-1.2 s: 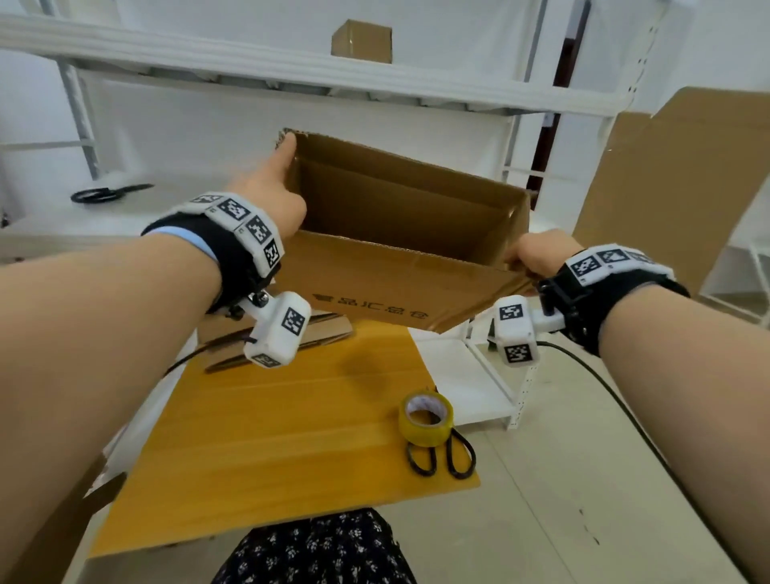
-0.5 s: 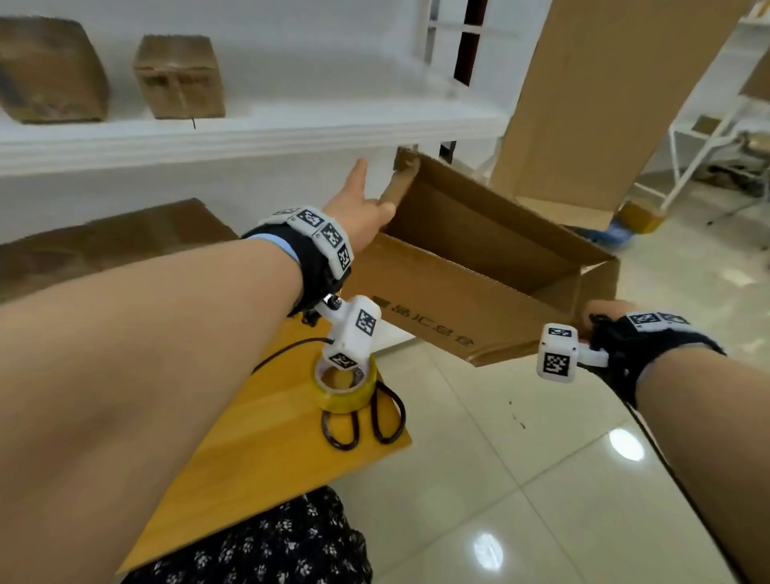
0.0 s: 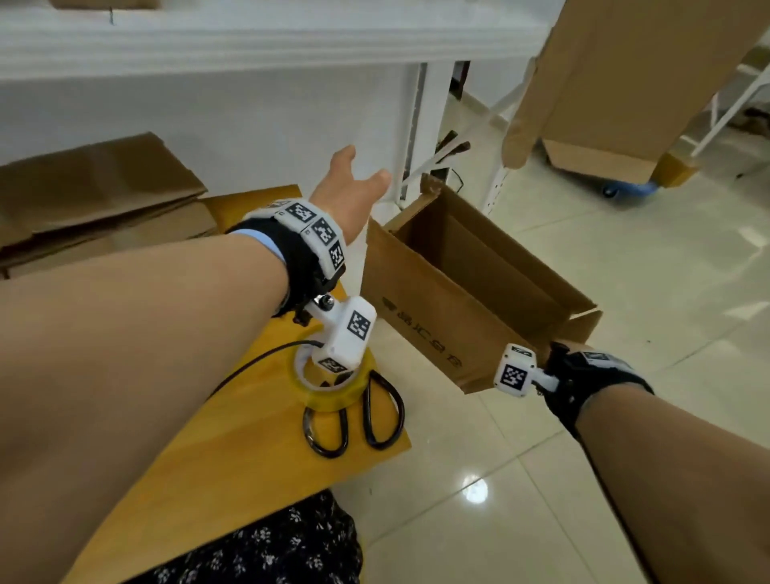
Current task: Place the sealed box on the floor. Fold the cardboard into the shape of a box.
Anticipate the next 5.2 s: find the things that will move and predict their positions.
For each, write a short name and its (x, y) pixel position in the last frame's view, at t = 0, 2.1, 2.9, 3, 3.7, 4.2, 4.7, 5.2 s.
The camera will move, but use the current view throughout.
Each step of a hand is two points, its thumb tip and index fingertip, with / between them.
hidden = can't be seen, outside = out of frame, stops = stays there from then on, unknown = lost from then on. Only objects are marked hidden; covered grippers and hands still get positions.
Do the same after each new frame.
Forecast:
foldable cardboard box with torn label patch: (90, 190) outside (39, 240) (42, 242) (53, 231) outside outside outside
left hand: (395, 168)/(357, 149) outside (38, 339)/(32, 295) (27, 346)/(29, 301) (5, 318)/(17, 287) outside outside outside
right hand: (532, 341)/(544, 338) (113, 234)/(132, 240) (130, 309)/(149, 300) (123, 314)/(143, 305) (157, 313)/(130, 300) (90, 318)/(100, 300) (128, 310)/(149, 309) (120, 212)/(142, 219)

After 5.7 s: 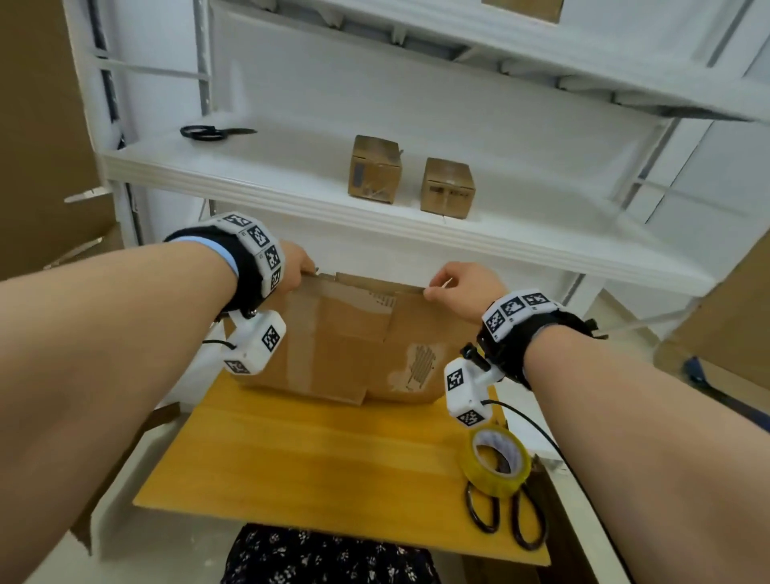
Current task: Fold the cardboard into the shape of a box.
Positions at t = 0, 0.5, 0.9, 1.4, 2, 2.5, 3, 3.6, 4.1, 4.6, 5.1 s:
foldable cardboard box with torn label patch: (355, 340) (333, 330) (366, 279) (340, 318) (335, 354) (347, 361) (345, 352) (352, 327) (353, 354) (352, 375) (349, 378)
left hand: (289, 272)/(311, 270) (271, 250)/(292, 249) (300, 197)/(328, 207) (300, 331)/(320, 329) (278, 377)/(273, 356) (294, 385)/(283, 352) (280, 351)/(260, 365) (266, 325)/(270, 322) (258, 294)/(255, 304) (279, 290)/(279, 273) (290, 306)/(320, 259)
right hand: (427, 288)/(433, 289) (387, 262)/(395, 260) (403, 228)/(397, 225) (383, 351)/(384, 354) (379, 370)/(369, 360) (400, 380)/(405, 373) (434, 350)/(437, 327) (454, 327)/(450, 324) (456, 300)/(460, 302) (450, 317)/(450, 320) (452, 318)/(460, 290)

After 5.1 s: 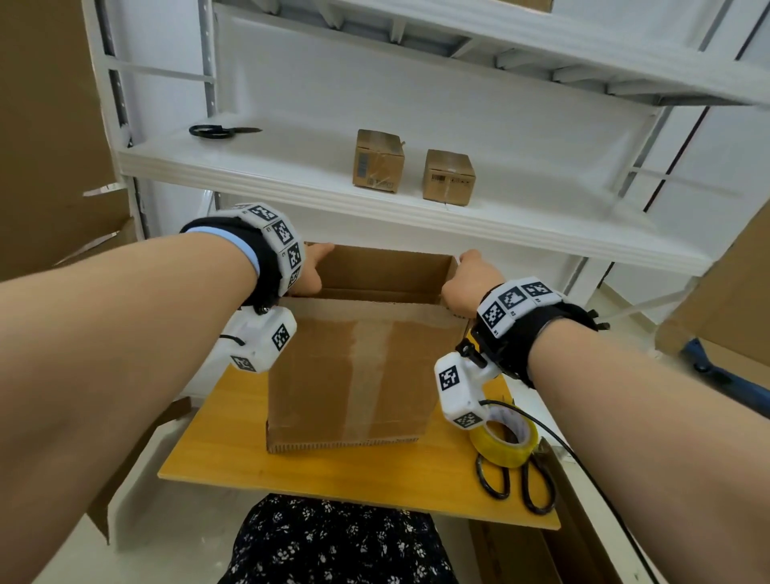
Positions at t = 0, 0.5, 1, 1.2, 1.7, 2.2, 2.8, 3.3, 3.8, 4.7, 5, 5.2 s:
foldable cardboard box with torn label patch: (361, 349) (362, 345) (359, 349) (358, 350) (354, 352) (352, 356) (353, 355) (347, 361) (345, 371) (339, 370) (335, 330) (335, 322)
left hand: (304, 281)/(330, 239) (318, 289)/(325, 252) (367, 286)/(347, 262) (359, 297)/(351, 259) (379, 308)/(357, 279) (396, 316)/(376, 279) (369, 291)/(369, 282) (322, 341)/(344, 293) (323, 341)/(354, 281) (295, 306)/(275, 347) (293, 230)/(307, 268) (332, 214)/(332, 232)
right hand: (458, 289)/(465, 265) (458, 290)/(458, 293) (459, 288)/(466, 275) (449, 293)/(450, 284) (447, 295)/(435, 291) (435, 288)/(430, 282) (393, 270)/(412, 301) (403, 327)/(413, 300) (384, 307)/(390, 291) (359, 329)/(374, 305) (372, 292)/(387, 288) (392, 295)/(394, 297)

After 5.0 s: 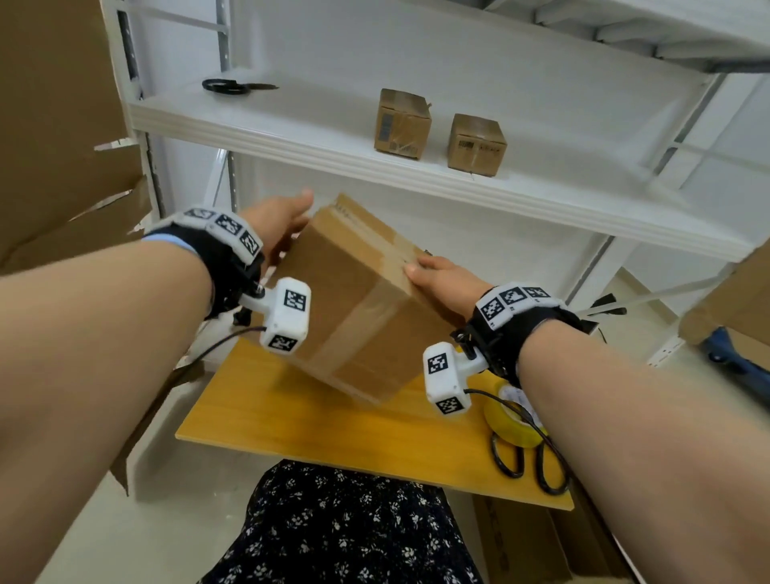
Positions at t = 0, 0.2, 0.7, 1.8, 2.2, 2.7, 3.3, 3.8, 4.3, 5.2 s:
foldable cardboard box with torn label patch: (355, 301) (356, 292) (355, 331) (367, 329) (377, 327) (381, 325) (398, 326) (400, 328) (402, 328) (372, 321)
left hand: (316, 192)/(328, 234) (359, 175)/(356, 196) (393, 281)/(391, 244) (302, 279)/(308, 296) (301, 343)/(296, 351) (330, 298)/(334, 337) (361, 284)/(307, 286) (365, 274)/(366, 289) (412, 275)/(390, 288) (343, 282)/(330, 302)
right hand: (396, 262)/(410, 260) (417, 267)/(416, 269) (412, 265)/(413, 287) (430, 269)/(444, 266) (438, 269)/(461, 264) (443, 267)/(465, 260) (430, 268)/(445, 254) (428, 269)/(445, 257) (431, 274)/(456, 273) (390, 290)/(390, 275)

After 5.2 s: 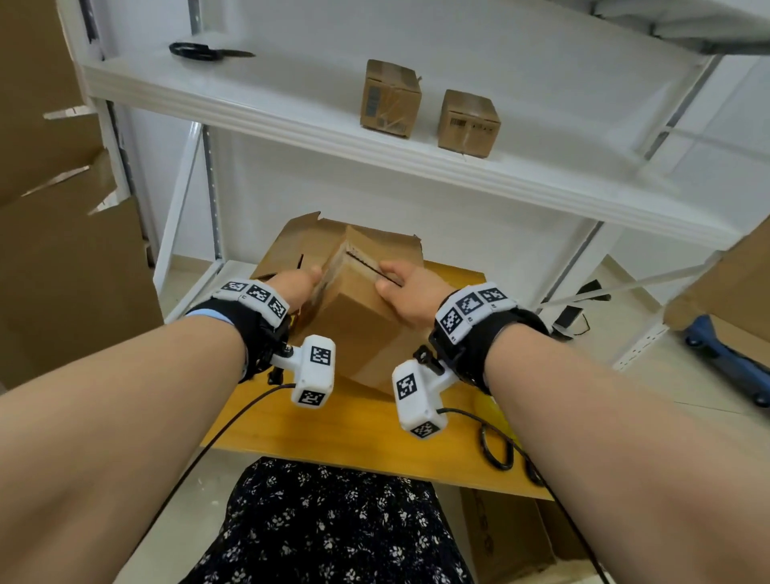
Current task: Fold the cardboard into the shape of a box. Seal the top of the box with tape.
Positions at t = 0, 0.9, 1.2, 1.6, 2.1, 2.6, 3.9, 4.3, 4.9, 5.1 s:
foldable cardboard box with torn label patch: (359, 311) (371, 336) (381, 342) (383, 339) (385, 342) (381, 340) (354, 338) stops
yellowish roll of packing tape: (507, 409) (507, 409) (507, 409) (507, 409) (497, 398) (457, 254) (388, 274) stops
left hand: (327, 269)/(313, 290) (389, 343)/(359, 301) (410, 349)/(385, 301) (403, 344)/(391, 296) (401, 342)/(393, 296) (390, 314)/(380, 272) (388, 238)/(406, 239) (395, 238)/(398, 237) (376, 217)/(380, 224) (379, 232)/(375, 226)
right hand: (378, 278)/(378, 262) (397, 318)/(424, 295) (394, 314)/(417, 302) (462, 329)/(463, 325) (491, 409)/(503, 382) (451, 266)/(450, 260) (383, 286)/(380, 280) (367, 285)/(372, 279) (358, 305)/(375, 284) (358, 308)/(378, 284)

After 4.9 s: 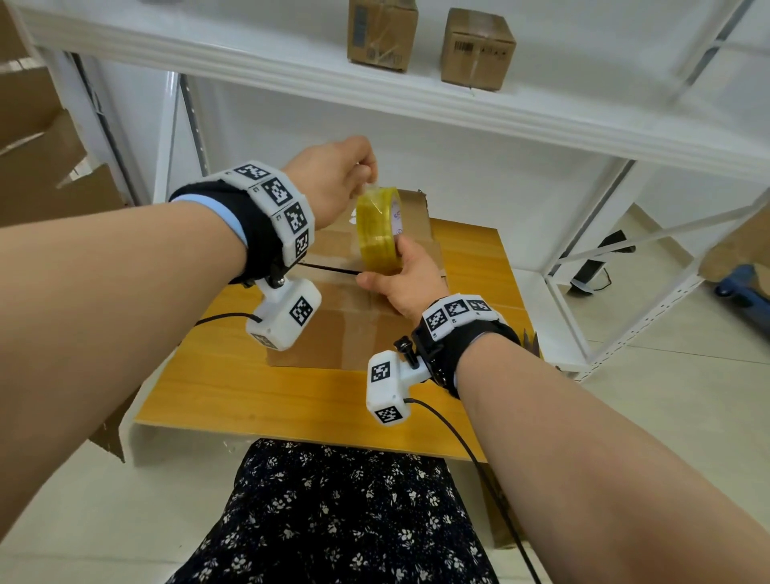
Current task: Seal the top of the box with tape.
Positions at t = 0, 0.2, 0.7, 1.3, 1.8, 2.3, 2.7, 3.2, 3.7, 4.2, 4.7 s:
foldable cardboard box with torn label patch: (349, 308) (349, 308) (337, 305) (337, 298) (358, 301) (361, 299) (364, 302) stops
yellowish roll of packing tape: (379, 229) (378, 230) (343, 231) (317, 217) (338, 225) (334, 226) (332, 226) (314, 225) (308, 228) (318, 219) (319, 227)
left hand: (364, 168)/(370, 176) (368, 186)/(364, 179) (289, 222)/(296, 232) (300, 276)/(292, 225) (325, 279)/(305, 235) (329, 277)/(301, 229) (331, 278)/(299, 229) (257, 215)/(266, 218) (252, 226)/(263, 230) (261, 219)/(269, 220) (250, 220)/(260, 218)
right hand: (350, 273)/(370, 248) (351, 276)/(373, 247) (344, 264)/(356, 243) (317, 247)/(333, 226) (343, 267)/(353, 233) (350, 259)/(357, 205) (344, 249)/(362, 214) (352, 249)/(351, 210) (345, 248)/(341, 209) (346, 244)/(351, 205) (337, 223)/(367, 197)

